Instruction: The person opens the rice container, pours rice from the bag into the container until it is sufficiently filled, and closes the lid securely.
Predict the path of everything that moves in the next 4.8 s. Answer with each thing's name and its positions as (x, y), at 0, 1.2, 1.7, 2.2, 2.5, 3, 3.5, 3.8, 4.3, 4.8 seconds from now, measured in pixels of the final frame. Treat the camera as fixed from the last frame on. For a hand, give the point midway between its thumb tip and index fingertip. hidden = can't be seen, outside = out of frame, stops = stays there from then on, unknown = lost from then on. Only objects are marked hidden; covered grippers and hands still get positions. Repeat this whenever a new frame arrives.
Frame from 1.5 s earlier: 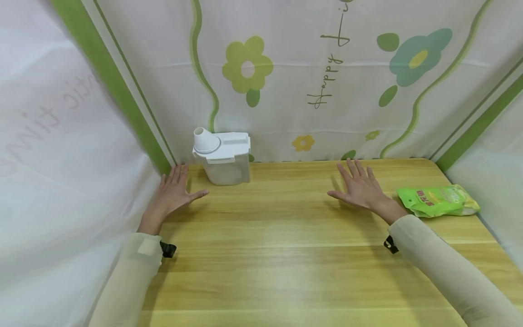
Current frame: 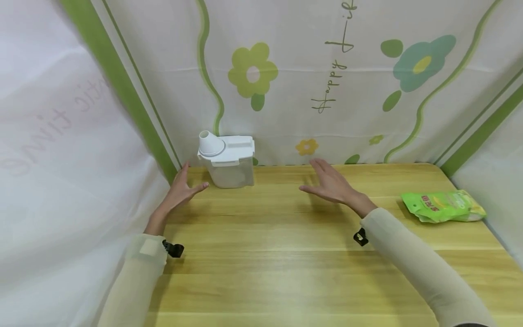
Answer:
translucent rice container with white spouted lid: (229, 162) (229, 162) (229, 162) (229, 162) (229, 161) (229, 162) (231, 162) (236, 162) (249, 165) (264, 170)
left hand: (195, 172) (200, 160) (201, 157) (204, 154) (205, 152) (205, 151) (208, 150) (213, 151) (227, 155) (242, 160)
right hand: (306, 173) (266, 162) (253, 157) (245, 149) (242, 149) (242, 148) (245, 147) (252, 146) (268, 150) (286, 155)

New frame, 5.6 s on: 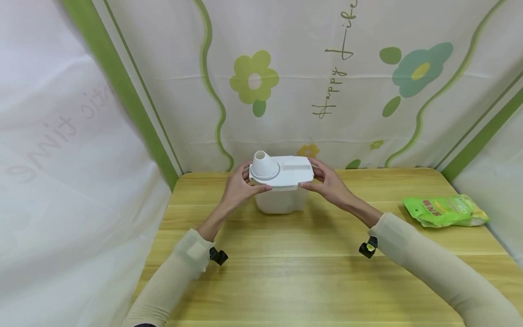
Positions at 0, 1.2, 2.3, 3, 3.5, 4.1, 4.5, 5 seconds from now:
right hand: (305, 170) (310, 177) (314, 178) (314, 179) (316, 179) (322, 175) (321, 176) (312, 173)

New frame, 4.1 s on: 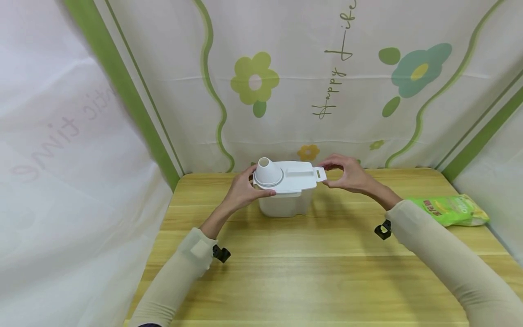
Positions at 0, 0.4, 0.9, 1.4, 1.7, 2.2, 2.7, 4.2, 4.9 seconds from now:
left hand: (269, 179) (269, 179) (268, 176) (270, 176) (268, 175) (266, 169) (264, 166) (269, 167) unknown
right hand: (322, 175) (321, 176) (312, 173) (303, 176) (305, 178) (310, 184) (307, 194) (308, 177) (301, 176)

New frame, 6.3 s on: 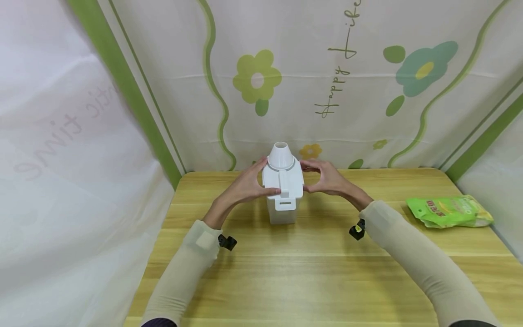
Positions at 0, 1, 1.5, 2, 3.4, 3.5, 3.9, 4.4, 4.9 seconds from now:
right hand: (301, 176) (304, 175) (305, 175) (304, 171) (285, 159) (286, 159) (293, 160) (301, 162) (305, 165)

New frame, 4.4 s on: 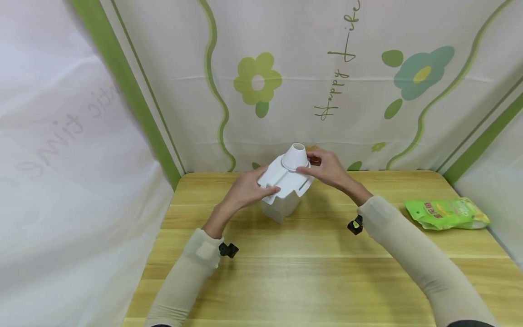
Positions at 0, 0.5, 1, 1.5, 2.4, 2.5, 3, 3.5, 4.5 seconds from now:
left hand: (274, 177) (270, 176) (266, 174) (265, 171) (271, 171) (274, 172) (279, 177) stops
right hand: (300, 163) (304, 166) (309, 173) (311, 179) (318, 175) stops

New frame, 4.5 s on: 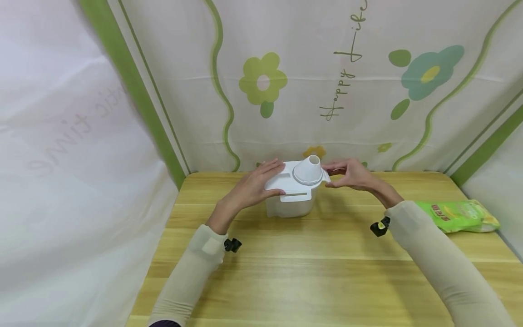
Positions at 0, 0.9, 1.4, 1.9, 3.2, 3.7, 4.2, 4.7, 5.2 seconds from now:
left hand: (285, 180) (281, 178) (277, 179) (274, 176) (273, 168) (282, 179) (283, 184) stops
right hand: (325, 177) (326, 174) (316, 171) (314, 175) (311, 198) (306, 189) (303, 191) (301, 192) (310, 182)

